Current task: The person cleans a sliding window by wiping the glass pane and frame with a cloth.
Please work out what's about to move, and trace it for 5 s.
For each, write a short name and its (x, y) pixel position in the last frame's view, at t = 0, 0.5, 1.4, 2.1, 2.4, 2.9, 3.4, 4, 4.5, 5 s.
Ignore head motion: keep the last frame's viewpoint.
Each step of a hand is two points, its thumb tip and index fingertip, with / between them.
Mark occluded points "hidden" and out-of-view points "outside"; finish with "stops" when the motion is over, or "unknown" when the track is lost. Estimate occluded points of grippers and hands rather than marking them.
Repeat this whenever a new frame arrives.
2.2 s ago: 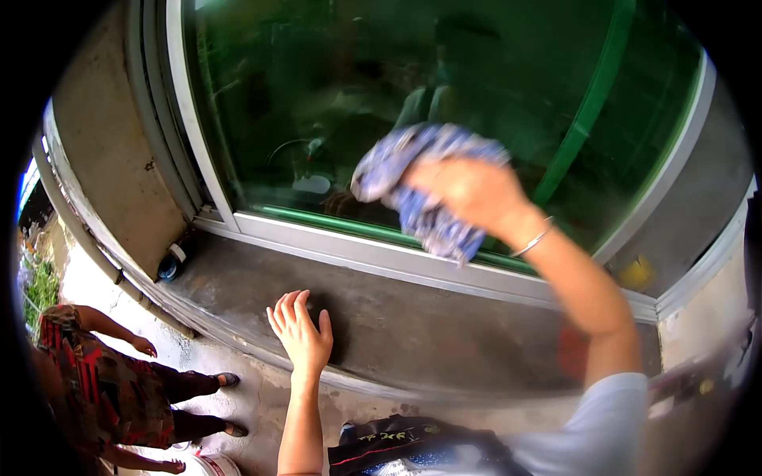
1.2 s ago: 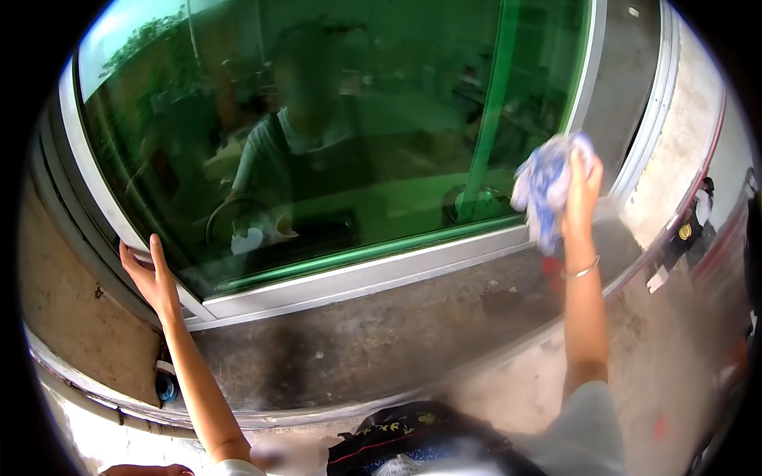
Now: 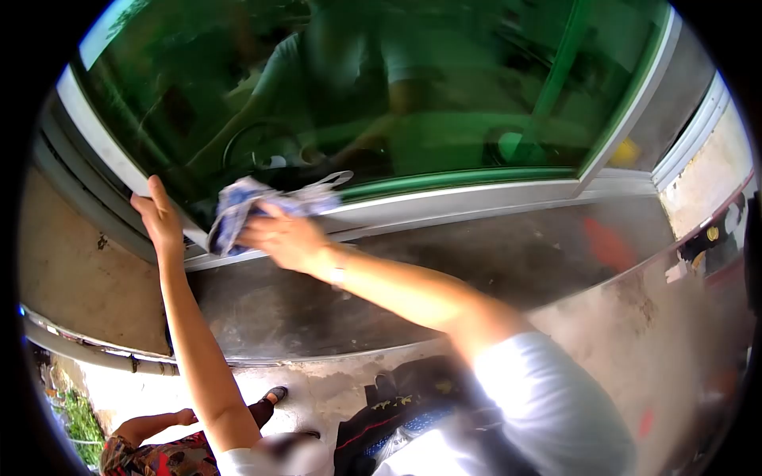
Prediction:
blue and white cloth: (256, 212) (488, 137) hidden hidden hidden hidden hidden hidden hidden hidden
left hand: (153, 173)/(143, 183) (151, 177)/(143, 186) (155, 178)/(141, 181) (156, 179)/(140, 183) (157, 180)/(139, 183) (164, 179)/(139, 185) (164, 185)/(140, 187) (166, 180)/(141, 186) stops
right hand: (259, 242)/(241, 235) (468, 147)/(475, 118) unknown

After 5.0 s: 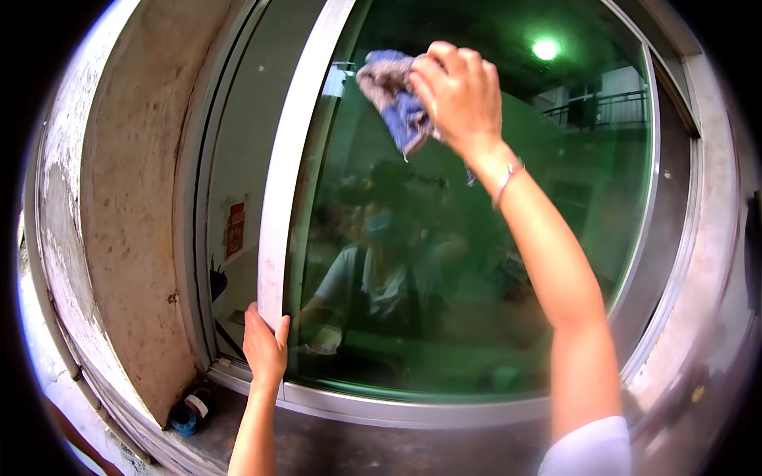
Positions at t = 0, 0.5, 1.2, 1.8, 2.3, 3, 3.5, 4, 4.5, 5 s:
blue and white cloth: (399, 98) (342, 168) (609, 90) (367, 282) (609, 118) (637, 182) (497, 360) (588, 336) (447, 405) (362, 390)
left hand: (284, 317)/(254, 300) (284, 318)/(256, 299) (283, 318)/(254, 300) (281, 316)/(254, 299) (277, 312)/(251, 297) (268, 310)/(243, 297) (266, 308)/(242, 296) (256, 301)/(233, 296) (267, 302)/(244, 296) (277, 304)/(249, 299)
right hand: (406, 102)/(406, 86) (390, 92)/(373, 75) (576, 73)/(585, 76) (382, 253)/(358, 237) (599, 124)/(606, 124) (623, 181)/(631, 180) (512, 354)/(501, 347) (589, 344)/(595, 326) (440, 413)/(431, 405) (350, 410)/(344, 406)

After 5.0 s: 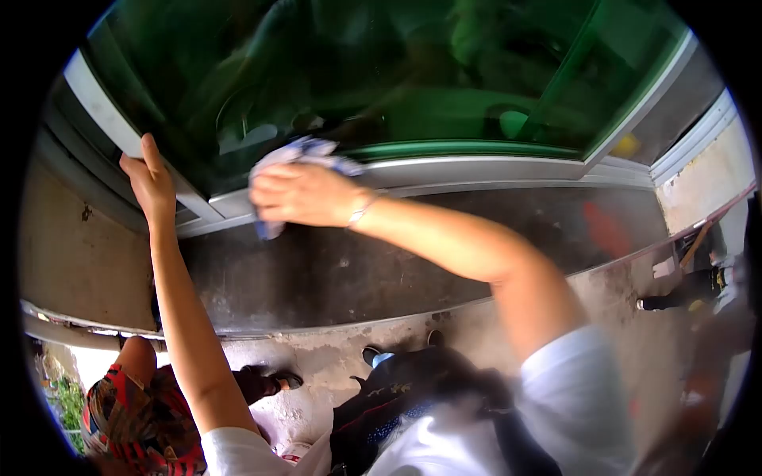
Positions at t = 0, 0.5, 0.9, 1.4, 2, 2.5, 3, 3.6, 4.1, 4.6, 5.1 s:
blue and white cloth: (292, 169) (580, 190) (604, 216) (603, 202) (617, 198) (623, 194) (581, 188) (545, 180) (545, 189) (556, 255) (493, 332)
green glass sliding window pane: (381, 77) (381, 77) (421, 57) (443, 52) (465, 57) (410, 53) (320, 48) (300, 71) (409, 65) stops
left hand: (148, 131)/(134, 147) (165, 158)/(160, 168) (173, 171)/(172, 190) (207, 158)/(203, 178) (338, 141)/(293, 142) (282, 153)/(239, 154) (171, 190)/(146, 196) (150, 211)/(138, 212) (321, 317)/(283, 319) (505, 359)/(467, 341) (522, 320)/(501, 303)
right hand: (283, 203)/(274, 202) (590, 191)/(587, 176) (614, 212)/(622, 200) (618, 191)/(623, 184) (629, 177)/(626, 172) (625, 175)/(620, 170) (583, 166)/(586, 158) (560, 166)/(567, 149) (548, 168)/(546, 159) (565, 232)/(557, 221) (597, 260)/(591, 258)

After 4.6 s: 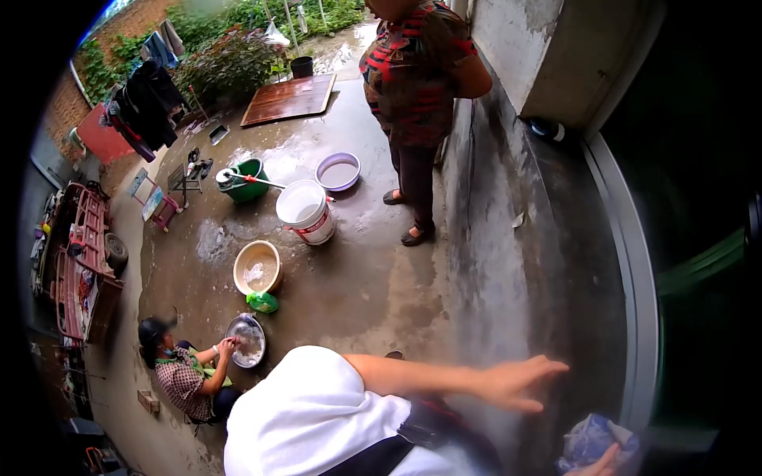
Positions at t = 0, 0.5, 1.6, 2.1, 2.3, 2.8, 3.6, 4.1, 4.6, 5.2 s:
blue and white cloth: (595, 444) (544, 395) (594, 466) (590, 466) (588, 467) (584, 467) (594, 469) hidden hidden hidden
left hand: (534, 403)/(563, 362) (546, 424)/(561, 403) outside/(594, 461) unknown
right hand: (621, 440)/(621, 437) outside unknown

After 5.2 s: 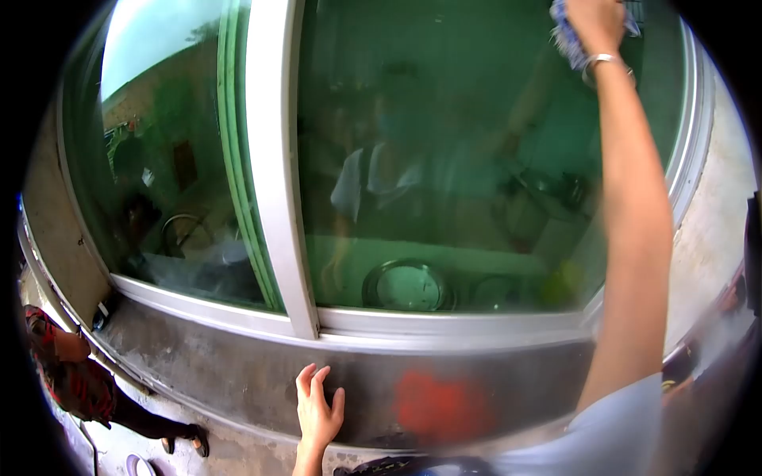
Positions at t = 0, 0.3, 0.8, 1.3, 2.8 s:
blue and white cloth: (577, 30) (379, 243) (561, 78) (641, 12) (634, 64)
right hand: outside (403, 244)/(375, 252) unknown

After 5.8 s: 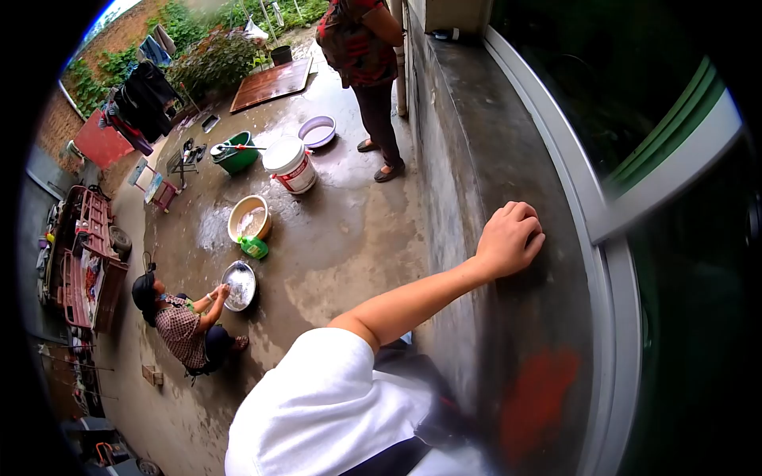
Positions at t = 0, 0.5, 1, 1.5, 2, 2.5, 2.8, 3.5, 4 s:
blue and white cloth: hidden hidden hidden (652, 380) hidden hidden outside hidden outside

